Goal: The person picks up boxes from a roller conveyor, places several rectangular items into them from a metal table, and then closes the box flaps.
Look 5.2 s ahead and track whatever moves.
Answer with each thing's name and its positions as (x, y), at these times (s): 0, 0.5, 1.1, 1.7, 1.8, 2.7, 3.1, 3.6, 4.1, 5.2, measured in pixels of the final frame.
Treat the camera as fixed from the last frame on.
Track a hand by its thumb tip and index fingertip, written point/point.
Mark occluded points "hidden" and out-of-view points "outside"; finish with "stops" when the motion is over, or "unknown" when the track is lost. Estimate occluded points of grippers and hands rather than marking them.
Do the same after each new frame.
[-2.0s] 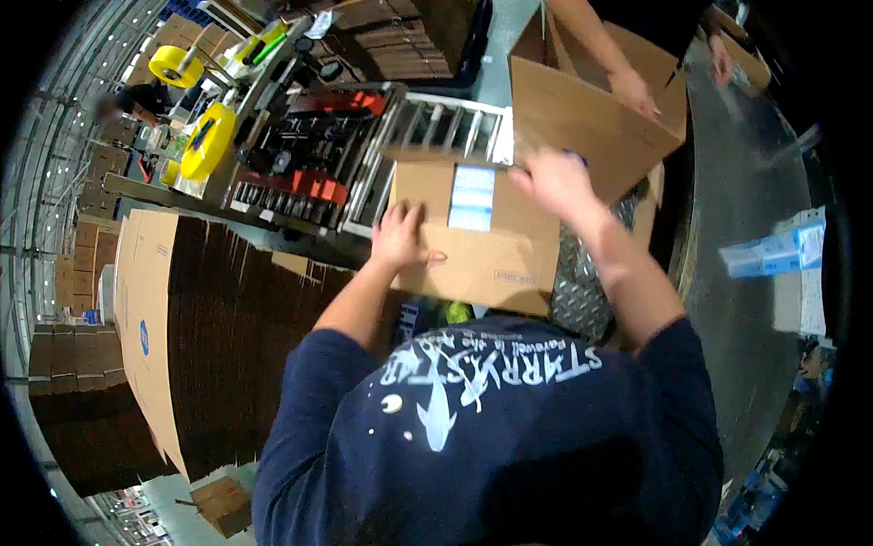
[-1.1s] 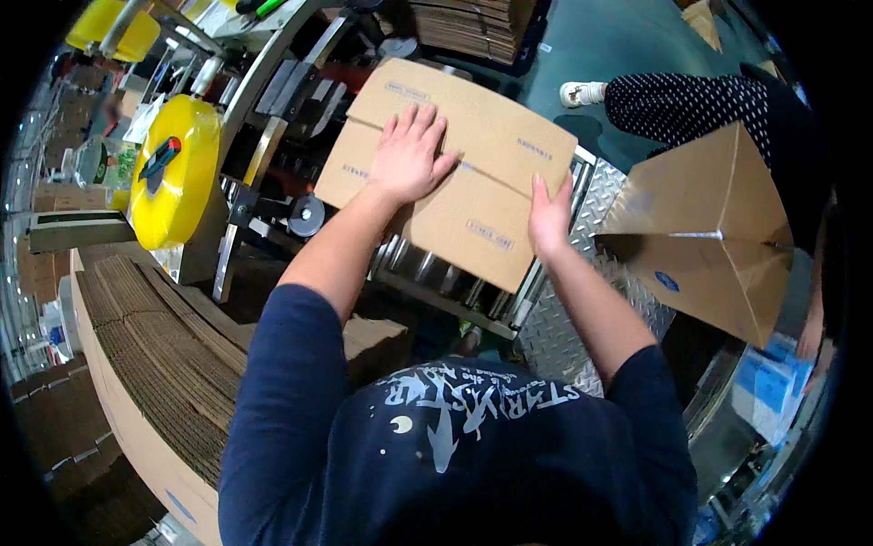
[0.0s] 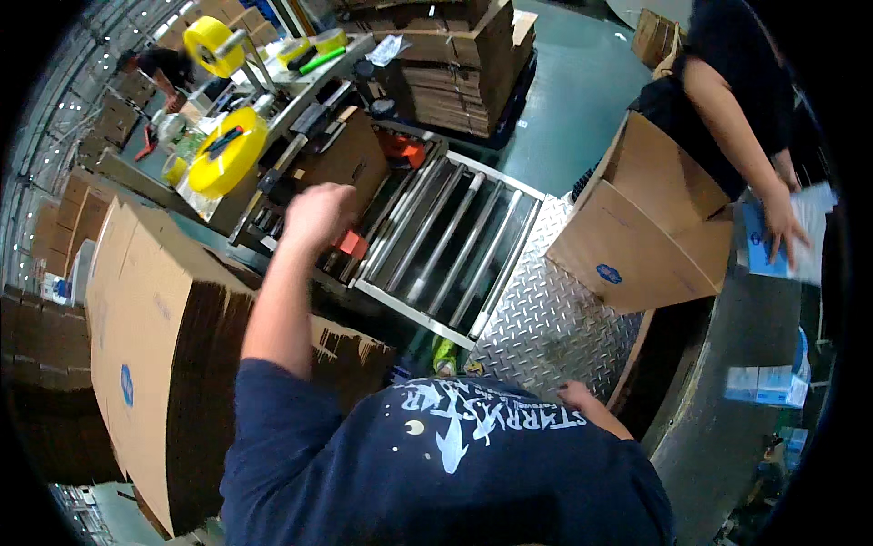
brown cardboard box: (134, 348) (133, 353) hidden (578, 407) (579, 384) (592, 358) (604, 382) (591, 358) (582, 360) (622, 330)
left hand: (347, 219)/(346, 193) (183, 322)/(162, 284) unknown
right hand: (556, 393)/(560, 390) (563, 415)/(564, 409) (566, 399)/(580, 342) (613, 468)/(615, 410) (636, 445)/(643, 402) (694, 290)/(710, 260) (664, 390)/(673, 369) (677, 393)/(660, 360) (640, 425)/(662, 407) (725, 423)/(727, 412)

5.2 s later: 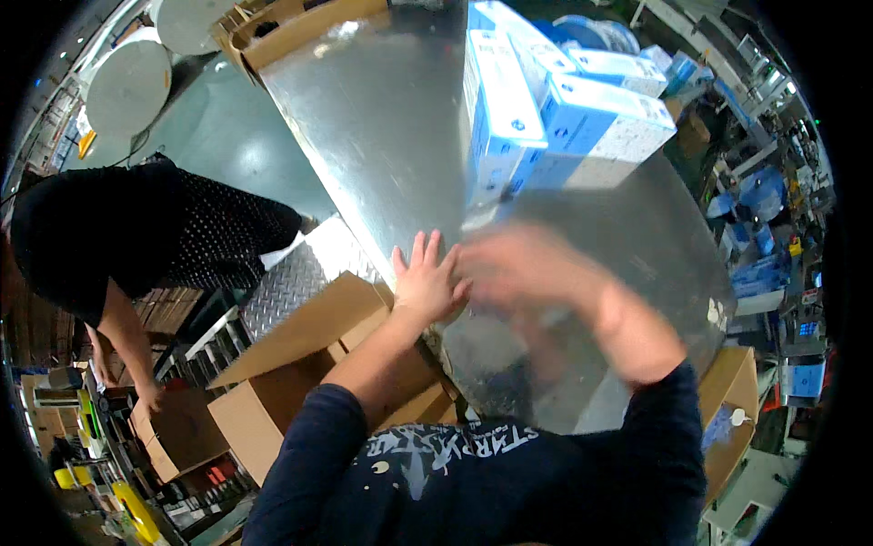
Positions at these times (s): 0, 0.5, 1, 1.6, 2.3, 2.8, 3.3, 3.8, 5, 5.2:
blue and white pack: (502, 109) (483, 157) (493, 173) (493, 173) (475, 316) (392, 367) (268, 429) (315, 361) (307, 329) (307, 329)
blue and white pack: (607, 120) (607, 120) (547, 127) (541, 140) (547, 320) (522, 366) (300, 460) (349, 381) hidden hidden
blue and white pack: (617, 71) (617, 71) (617, 71) (596, 116) (617, 354) (619, 416) (316, 494) (365, 401) stops
blue and white pack: hidden hidden hidden hidden (466, 51) (466, 51) (466, 51) (466, 51) (454, 102) (470, 143)
left hand: (464, 283)/(453, 248) (465, 285)/(451, 248) (458, 288)/(444, 251) (442, 273)/(427, 239) (469, 334)/(471, 292) (397, 422)/(385, 315) (262, 429)/(267, 379) (331, 407)/(329, 375) (430, 279)/(427, 239) (428, 281)/(427, 242)
right hand: (482, 285)/(473, 269) (533, 230)/(513, 185) (544, 67)/(558, 56) (573, 148)/(581, 101) (608, 322)/(606, 284) (564, 391)/(584, 328) (433, 494)/(404, 458) (496, 425)/(490, 393) (510, 146)/(507, 136) (560, 114)/(572, 81)

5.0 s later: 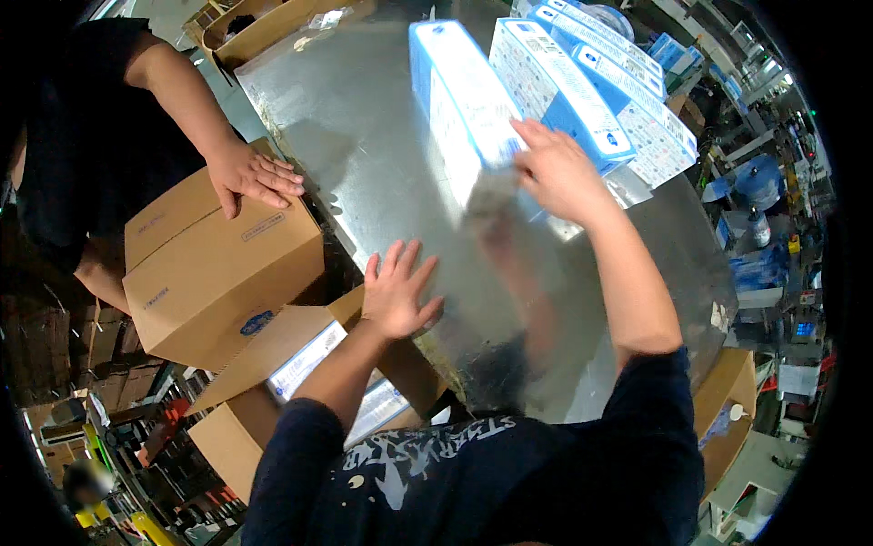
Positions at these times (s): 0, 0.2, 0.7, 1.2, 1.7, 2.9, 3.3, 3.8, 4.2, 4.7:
blue and white pack: (464, 109) (482, 158) (482, 158) (440, 172) (471, 330) (291, 397) (285, 393) stops
blue and white pack: (559, 96) (547, 107) (548, 169) (506, 187) (542, 335) (330, 414) (311, 418) stops
blue and white pack: (638, 116) (638, 116) (613, 118) (564, 148) (611, 348) hidden hidden hidden (328, 437) (328, 437)
small clear plastic bag: hidden hidden hidden hidden (639, 387) (639, 387) (636, 381) (431, 408) (397, 417) hidden
left hand: (435, 299)/(431, 256) (433, 301)/(430, 259) (420, 306)/(421, 262) (409, 197)/(430, 193) (471, 381)/(467, 320) (344, 449)/(346, 421) (367, 423)/(376, 411) (377, 438)/(381, 422) (388, 455)/(389, 438) (269, 441)/(251, 421)
right hand: (524, 157)/(520, 146) (577, 121)/(591, 85) (648, 140)/(666, 107) (560, 197)/(575, 133) (614, 355)/(605, 322) (427, 505)/(410, 483) (620, 407)/(623, 402) (435, 422)/(423, 396) (394, 412)/(393, 401) (410, 376)/(431, 335)

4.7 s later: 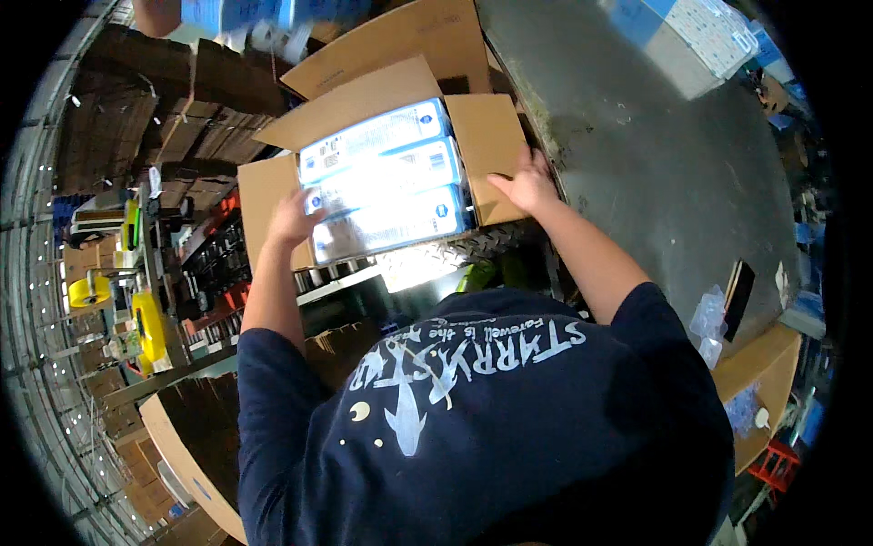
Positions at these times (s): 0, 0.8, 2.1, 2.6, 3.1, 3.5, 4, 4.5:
brown cardboard box: (385, 177) (360, 182) (207, 252) (186, 272) (160, 317) (160, 317) hidden hidden
brown cardboard box: hidden hidden (223, 489) (223, 489) (213, 478) (220, 492) (81, 427) (330, 241)
left hand: (327, 210)/(316, 190) (379, 218)/(351, 176) (223, 226)/(206, 224) (228, 265)/(213, 264) (194, 395)/(172, 384) (207, 462)/(194, 460) (130, 421)/(80, 454) (231, 206)/(199, 211)
right hand: (499, 176)/(530, 145) (398, 85)/(391, 67) (233, 226)/(245, 213) (477, 248)/(485, 244) (452, 229)/(453, 222) (499, 224)/(500, 219) (339, 254)/(289, 207) (407, 292)/(370, 245)

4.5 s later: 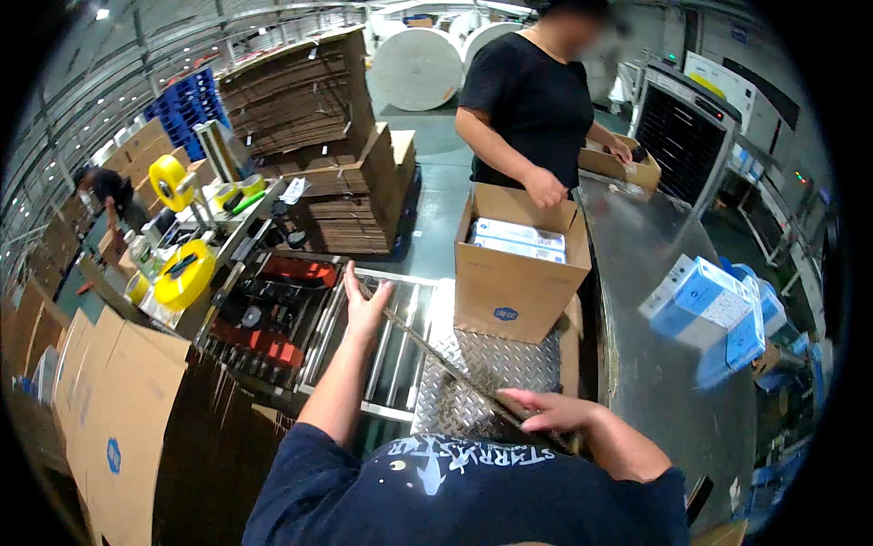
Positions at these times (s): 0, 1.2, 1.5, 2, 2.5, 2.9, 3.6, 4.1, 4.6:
brown cardboard box: (457, 371) (535, 347) (540, 349) (549, 343) (498, 365) (489, 352) (474, 360) (495, 391) (467, 381)
blue and white pack: (703, 303) (703, 303) (703, 303) (703, 303) (703, 303) (703, 303) (703, 303) (699, 288) (687, 313)
blue and white pack: hidden hidden hidden hidden (736, 345) (736, 345) (736, 345) (736, 345) (725, 361)
left hand: (389, 287)/(351, 262) (487, 439)/(529, 411) (489, 381)/(498, 335) (456, 334)/(459, 333) (363, 394)/(369, 402) (495, 421)/(512, 397) (389, 386)/(375, 345) (442, 403)/(454, 369) (417, 396)/(429, 384)
right hand: (521, 428)/(501, 389) (560, 355)/(559, 336) (608, 283)/(610, 277) (615, 338)/(617, 318) (589, 357)/(586, 350) (533, 336)/(527, 301) (541, 393)/(559, 363) (692, 315)/(703, 294) (731, 358)/(749, 337)

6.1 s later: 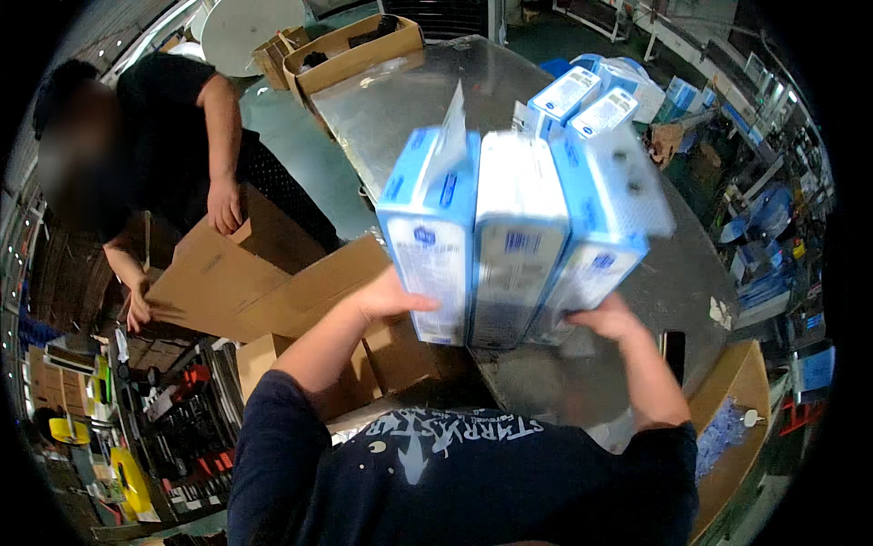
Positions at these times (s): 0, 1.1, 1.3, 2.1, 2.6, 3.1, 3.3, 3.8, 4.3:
blue and white pack: (430, 232) (372, 340) (364, 330) (377, 315) (364, 341) (370, 336) stops
blue and white pack: (516, 235) (350, 393) (354, 383) (388, 352) stops
blue and white pack: (587, 239) (407, 381) stops
blue and white pack: hidden (479, 149) (479, 149) (514, 158) (533, 200) (491, 192) stops
blue and white pack: hidden hidden (541, 152) (594, 168) (612, 150) (533, 175) (535, 179) stops
blue and white pack: hidden hidden hidden hidden hidden (567, 121) (567, 121) (574, 142) (544, 131)
left hand: (434, 308)/(440, 256) (384, 374)/(362, 329) (375, 371)/(375, 337) (385, 329)/(384, 297) (398, 336)/(401, 313) (381, 427)/(393, 416) (367, 425)/(389, 412) (367, 434)/(383, 420) (426, 260)/(412, 224)
right hand: (566, 326)/(571, 276) (464, 381)/(452, 353) (504, 272)/(498, 244) (560, 181)/(566, 178) (598, 177)/(606, 158) (547, 229)/(534, 208) (548, 184)/(548, 165) (604, 165)/(613, 133) (551, 173)/(565, 135)

